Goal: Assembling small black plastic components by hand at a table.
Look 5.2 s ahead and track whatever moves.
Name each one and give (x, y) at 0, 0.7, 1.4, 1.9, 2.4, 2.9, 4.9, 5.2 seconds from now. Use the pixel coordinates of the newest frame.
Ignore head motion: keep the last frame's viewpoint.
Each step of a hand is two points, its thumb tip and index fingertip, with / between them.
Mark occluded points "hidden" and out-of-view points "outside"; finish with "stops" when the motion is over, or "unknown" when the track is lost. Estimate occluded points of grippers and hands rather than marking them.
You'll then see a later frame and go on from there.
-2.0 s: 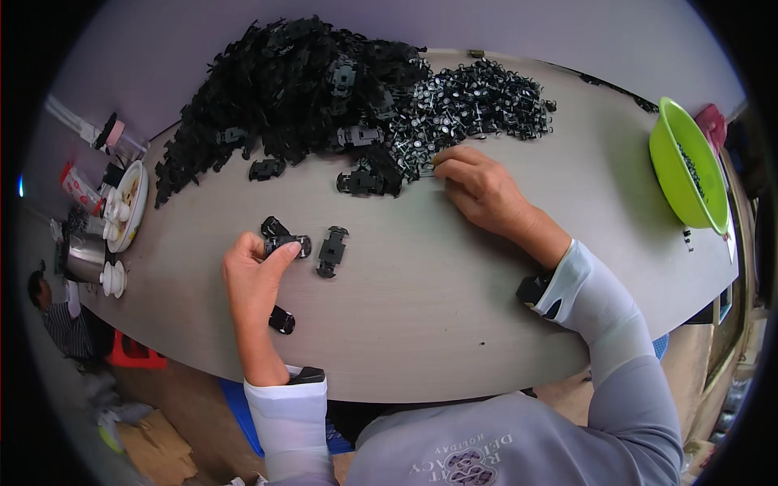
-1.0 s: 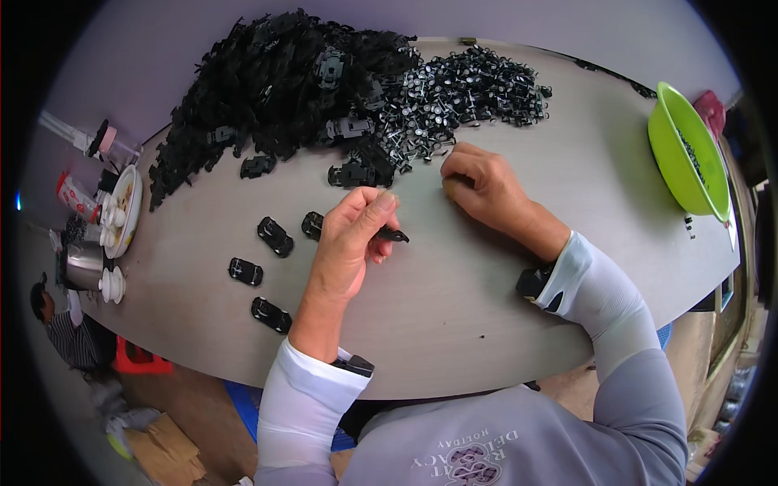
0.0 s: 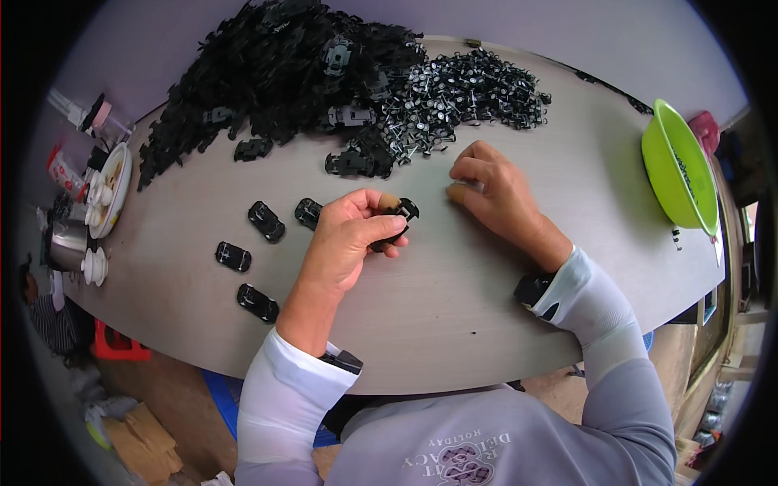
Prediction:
black toy car chassis: (394, 221) (414, 233) (413, 223) (410, 224) (420, 230) (412, 228) (302, 245) (291, 242)
toy car motor with wheels: hidden hidden hidden (447, 197) (447, 197) (447, 233) hidden hidden
left hand: (402, 215)/(399, 206) (406, 208)/(414, 223) (400, 207)/(403, 219) (400, 207)/(403, 218) (411, 214)/(411, 225) (403, 209)/(409, 214) (309, 245)/(293, 248) (339, 227)/(327, 205)
right hand: (456, 190)/(457, 179) (431, 245)/(441, 246) (511, 110)/(513, 92) (515, 175)/(515, 161) (463, 205)/(464, 199) (455, 234)/(459, 244) (469, 179)/(455, 167) (428, 171)/(424, 169)

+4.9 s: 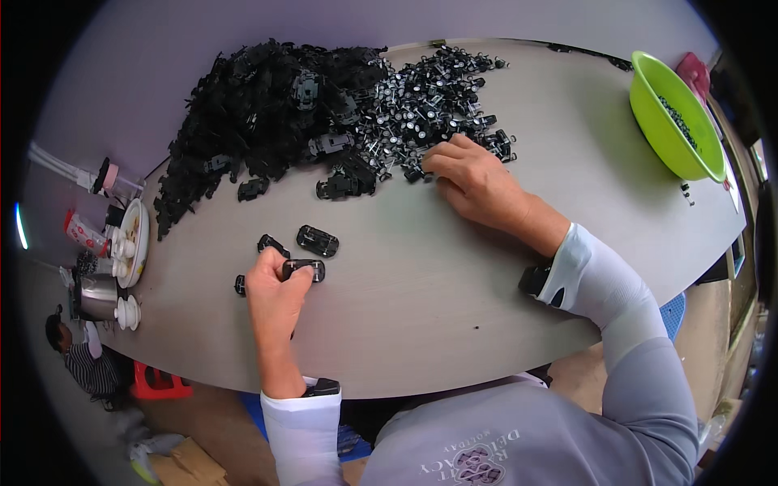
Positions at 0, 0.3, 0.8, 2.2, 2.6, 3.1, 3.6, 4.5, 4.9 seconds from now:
black toy car chassis: (303, 270) (293, 269) (278, 267) stops
black toy car chassis: hidden hidden hidden (346, 219) (399, 246) (410, 252) (418, 261) (414, 249) (414, 245)
toy car motor with wheels: hidden hidden hidden hidden hidden (456, 185) (456, 185) (449, 188) (425, 244)
thin axle with wheels: hidden hidden hidden (387, 223) (420, 235) (424, 243) (434, 256) (429, 245) hidden
left hand: (311, 268)/(297, 273) (335, 248)/(321, 230) (353, 186)/(356, 154) (354, 215)/(351, 187) (414, 259)/(399, 223) (409, 231)/(417, 246) (410, 231)/(420, 248) (401, 222)/(420, 232) (394, 217)/(427, 224)
right hand: (448, 179)/(431, 170) (410, 179)/(405, 178) (438, 209)/(432, 213) (394, 236)/(387, 222) (432, 240)/(424, 228) (439, 258)/(442, 252) (445, 269)/(449, 266) (468, 186)/(460, 184) (444, 250)/(436, 244)

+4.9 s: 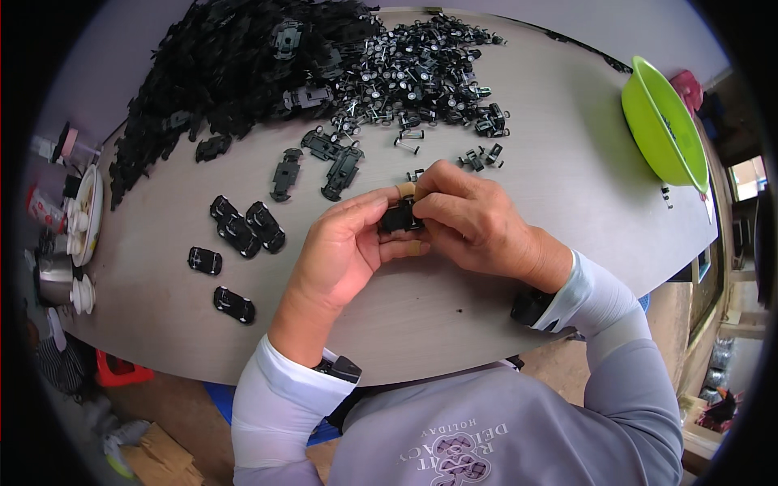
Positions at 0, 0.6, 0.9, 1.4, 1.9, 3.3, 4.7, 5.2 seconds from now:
black toy car chassis: (400, 216) (406, 223) (363, 226) hidden hidden (261, 240) stops
black toy car chassis: (342, 173) (342, 173) (342, 173) (342, 173) (337, 181) (377, 218) (385, 217) (389, 217)
toy car motor with wheels: (416, 176) (416, 176) (416, 176) hidden hidden hidden (397, 212) hidden
left hand: (377, 183)/(413, 194) (396, 203)/(396, 224) (372, 225)/(344, 227) (302, 186)/(285, 157) (355, 197)/(337, 182) (373, 192)/(382, 201) (387, 215)/(401, 185) (377, 196)/(394, 209)
right hand: (430, 224)/(424, 217) (412, 240)/(422, 231) (419, 234)/(405, 222) (413, 162)/(407, 158) (402, 195)/(395, 190) (412, 227)/(416, 214) (419, 216)/(420, 213) (412, 224)/(419, 220)

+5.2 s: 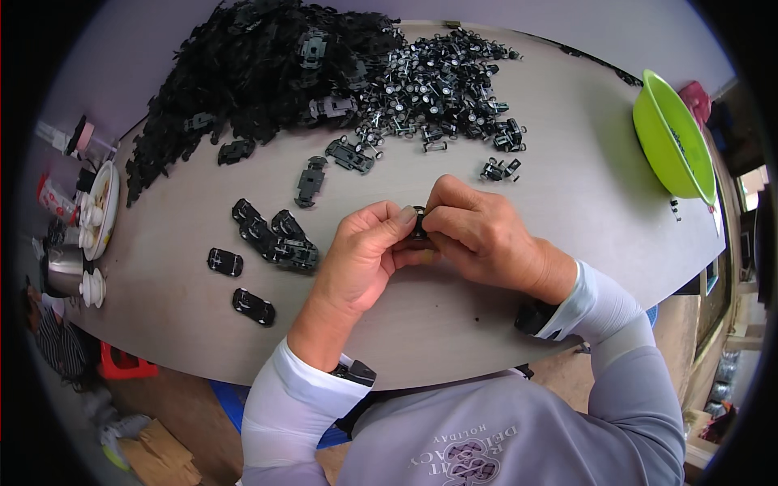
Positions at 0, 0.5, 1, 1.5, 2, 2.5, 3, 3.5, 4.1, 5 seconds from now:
black toy car chassis: (416, 226) (388, 234) (278, 196) stops
black toy car chassis: (310, 182) (310, 182) (310, 182) (369, 203) (401, 227) (422, 247) (428, 243) (421, 237) (419, 236) (403, 243)
toy car motor with wheels: (492, 170) (492, 170) (492, 170) (492, 170) (492, 170) (492, 170) (485, 179) (462, 220) (427, 232) hidden
thin axle with wheels: hidden hidden hidden hidden (434, 220) (433, 230) (433, 241) (428, 235) hidden hidden
left hand: (401, 206)/(417, 219) (411, 234)/(384, 234) (296, 189)/(273, 168) (365, 214)/(367, 198) (402, 219)/(398, 223) (408, 225)/(414, 232) (414, 225)/(413, 239) (411, 218)/(416, 219) (404, 210)/(433, 212) (409, 239)/(385, 244)
right hand: (433, 234)/(441, 230) (418, 252)/(408, 231) (432, 164)/(432, 161) (437, 210)/(436, 202) (442, 234)/(438, 216) (433, 257)/(447, 256) (494, 185)/(491, 185) (470, 210)/(469, 210) (444, 243)/(440, 237) (430, 247)/(419, 235)

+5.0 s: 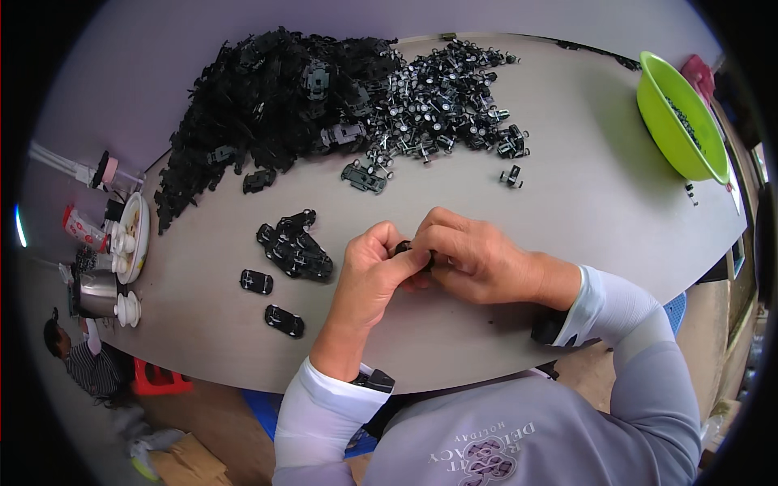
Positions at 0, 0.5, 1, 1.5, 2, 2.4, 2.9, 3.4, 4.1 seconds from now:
black toy car chassis: (413, 255) (359, 270) (312, 282) stops
black toy car chassis: (363, 177) (363, 177) (404, 210) (384, 229) (424, 238) (428, 242) (436, 252) (417, 232) (425, 238)
left hand: (423, 250)/(401, 256) (330, 202)/(314, 178) (407, 221)/(383, 206) (398, 219)/(390, 215) (419, 228)/(423, 223) (422, 225)/(428, 233) (424, 222)/(432, 233) (405, 210)/(413, 211) (419, 222)/(425, 220)
right hand: (443, 256)/(430, 246) (439, 183)/(435, 181) (422, 182)/(412, 181) (423, 204)/(417, 196) (445, 251)/(441, 233) (446, 252)/(443, 236) (442, 270)/(457, 262) (473, 210)/(467, 208) (483, 200)/(484, 203)

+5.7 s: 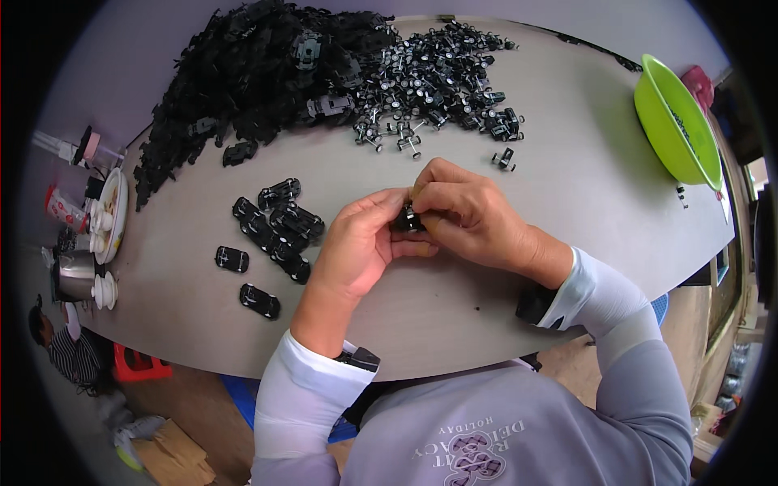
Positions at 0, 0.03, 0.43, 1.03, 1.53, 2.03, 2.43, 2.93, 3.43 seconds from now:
black toy car chassis: (259, 300) (259, 300) (259, 300) (259, 300) (259, 300) (264, 365) hidden hidden hidden
black toy car chassis: (232, 259) (232, 259) (232, 259) (232, 259) (232, 259) (202, 327) hidden hidden hidden
black toy car chassis: (407, 219) (409, 217) (414, 213) (403, 226) (314, 225) (266, 313) hidden hidden hidden
left hand: (398, 199)/(421, 196) (397, 196)/(422, 194) (394, 193)/(415, 203) (423, 226)/(402, 234) (310, 218)/(270, 186) (265, 300)/(239, 273) (230, 379)/(212, 371) unknown
right hand: (434, 215)/(423, 205) (435, 215)/(425, 208) (436, 221)/(435, 217) (436, 240)/(420, 225) (429, 231)/(424, 225) (431, 237)/(427, 229) (432, 219)/(427, 215) (434, 216)/(430, 212) (416, 227)/(411, 225)

